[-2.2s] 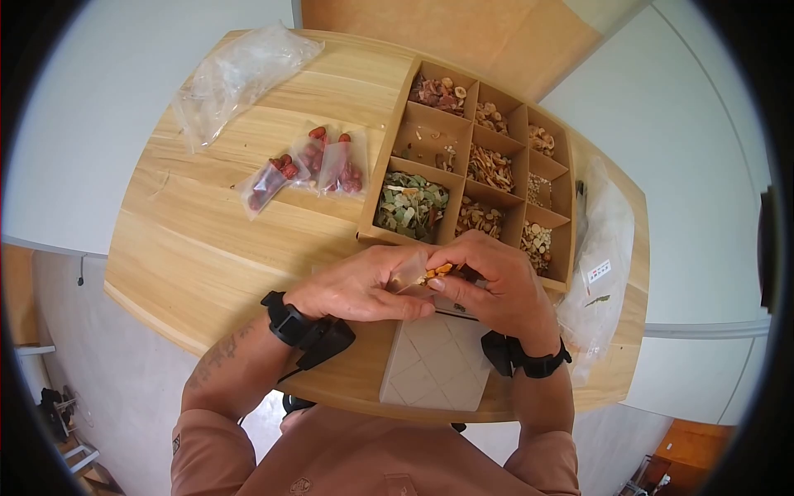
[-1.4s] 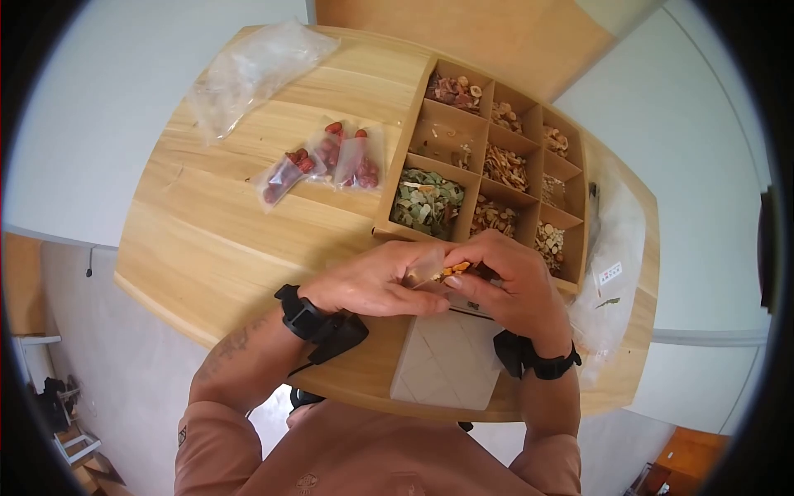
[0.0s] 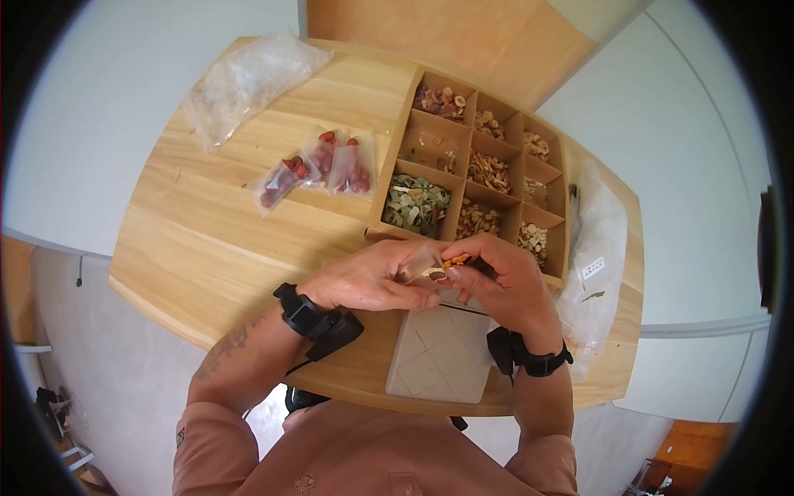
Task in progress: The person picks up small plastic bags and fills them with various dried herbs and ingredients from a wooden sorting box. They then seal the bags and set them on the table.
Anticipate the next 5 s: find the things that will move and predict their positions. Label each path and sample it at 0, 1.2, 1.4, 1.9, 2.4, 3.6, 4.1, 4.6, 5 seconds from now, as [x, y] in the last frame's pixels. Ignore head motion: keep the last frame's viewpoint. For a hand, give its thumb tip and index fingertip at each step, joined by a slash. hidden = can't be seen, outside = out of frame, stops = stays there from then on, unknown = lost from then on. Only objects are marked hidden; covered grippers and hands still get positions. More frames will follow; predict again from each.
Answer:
handful of dried orange herb strips: [454, 262] [485, 273] [476, 283] [443, 268] [431, 265] [419, 263] [415, 266] [416, 269] [409, 271]
left hand: [436, 299]/[458, 261] [451, 307]/[470, 237] [456, 305]/[471, 232] [450, 309]/[471, 246] [446, 308]/[462, 265] [440, 304]/[455, 262] stops
right hand: [452, 272]/[448, 255] [484, 289]/[481, 271] [474, 298]/[470, 276] [463, 267]/[452, 256] [442, 242]/[437, 236] [433, 257]/[424, 241] [440, 254]/[429, 237] [430, 241]/[420, 237] [423, 245]/[415, 233]

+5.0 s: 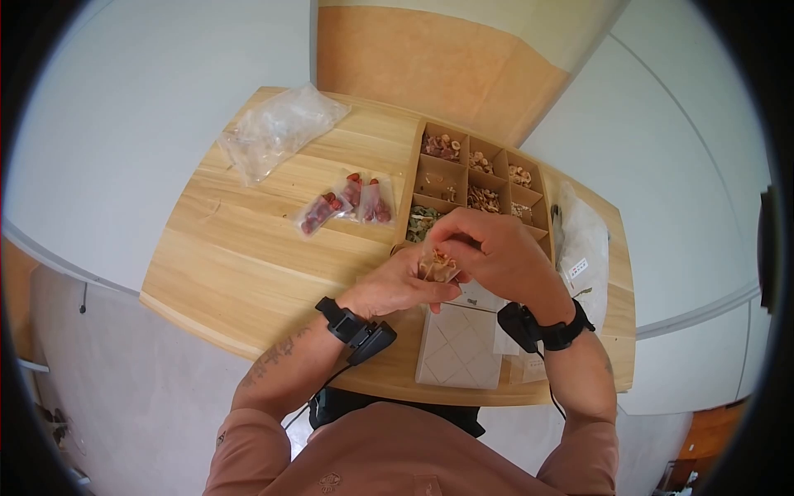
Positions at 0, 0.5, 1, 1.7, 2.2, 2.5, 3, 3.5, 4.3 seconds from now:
small clear plastic bag: [437, 263] [438, 262] [438, 257] [437, 264] [431, 268] [436, 262] [438, 262] [437, 270] [442, 279]
handful of dried orange herb strips: [440, 262] [445, 264] [444, 257] [439, 265] [440, 264] [441, 264] [441, 265] [440, 271] [446, 279]
left hand: [461, 291]/[467, 260] [459, 292]/[468, 250] [455, 291]/[466, 234] [460, 294]/[471, 258] [454, 297]/[473, 254] [455, 292]/[469, 243] [454, 287]/[460, 229] [455, 296]/[468, 240] [458, 303]/[469, 248]
right hand: [449, 242]/[442, 235] [460, 235]/[446, 224] [466, 265]/[463, 253] [455, 258]/[449, 249] [446, 264]/[439, 258] [460, 251]/[454, 243] [460, 273]/[466, 248] [453, 274]/[452, 264] [458, 271]/[455, 270]

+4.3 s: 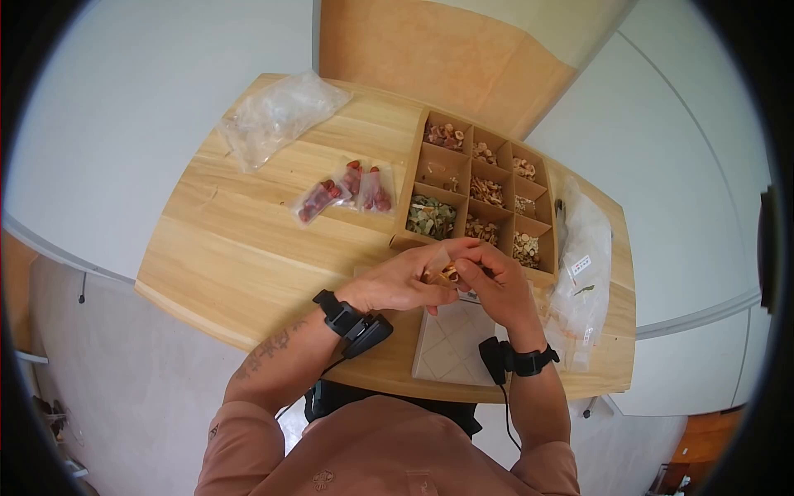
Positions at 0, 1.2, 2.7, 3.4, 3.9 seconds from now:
left hand: [461, 298]/[473, 241] [455, 302]/[472, 251] stops
right hand: [461, 265]/[457, 263] [452, 277]/[450, 271] [456, 280]/[452, 274] stops

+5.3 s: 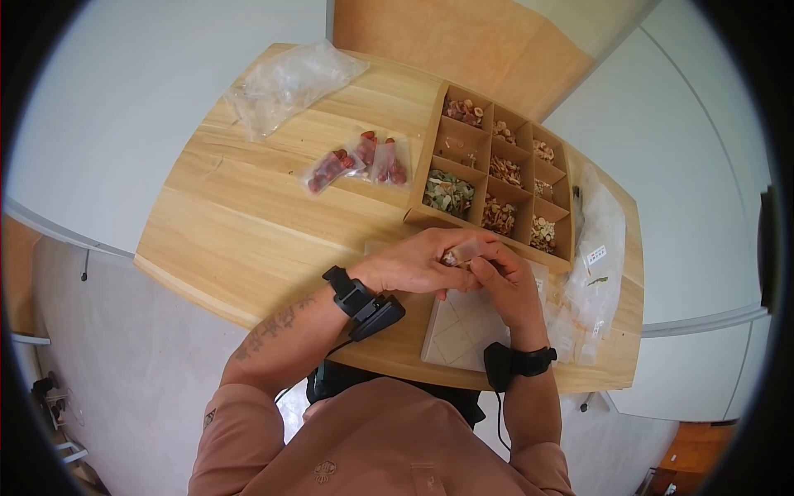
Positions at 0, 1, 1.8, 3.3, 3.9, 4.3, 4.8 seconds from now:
small clear plastic bag: [460, 254] [460, 256] [462, 256] [454, 240] [478, 257] [472, 265] [487, 243]
handful of dried orange herb strips: hidden hidden hidden [456, 239] [477, 256] [470, 264] [485, 249]
left hand: [473, 280]/[492, 239] [474, 281]/[491, 240] [475, 282]/[491, 243] [465, 266]/[487, 214] [473, 286]/[500, 227] [470, 289]/[495, 231] [471, 271]/[483, 243]
right hand: [475, 261]/[466, 256] [473, 261]/[466, 250] [474, 264]/[465, 252] [486, 264]/[486, 246] [487, 272]/[493, 249] [488, 266]/[486, 252] [504, 252]/[507, 243]

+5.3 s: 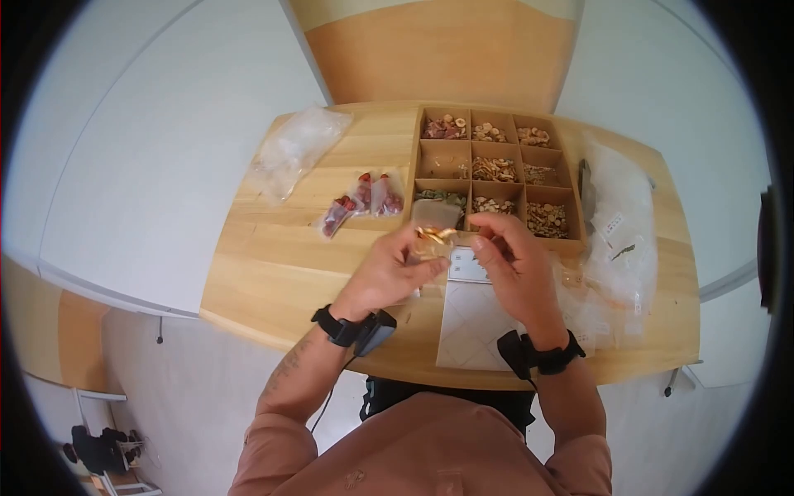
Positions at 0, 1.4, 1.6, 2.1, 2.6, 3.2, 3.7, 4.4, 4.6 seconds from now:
small clear plastic bag: [437, 231] [379, 212] [380, 214] [367, 208] stops
small clear plastic bag: hidden [408, 282] [408, 282] [408, 282] [408, 282] [420, 276] [396, 277] [400, 276] [406, 262]
handful of dried orange herb strips: [435, 234] [378, 217] [378, 219] [367, 213] stops
left hand: [444, 264]/[446, 235] [369, 220]/[362, 207] [363, 222]/[358, 210] [351, 228]/[346, 214] [380, 295]/[375, 272] [406, 295]/[412, 257] [394, 295]/[388, 275] [380, 287]/[378, 275] [384, 280]/[384, 259]
right hand: [477, 244]/[474, 225] [505, 273]/[500, 270] [504, 274]/[499, 270] [502, 272]/[498, 270] [501, 270]/[496, 270] [501, 271]/[497, 270] [536, 234]/[532, 231] [501, 229]/[489, 210] [499, 223]/[489, 211]

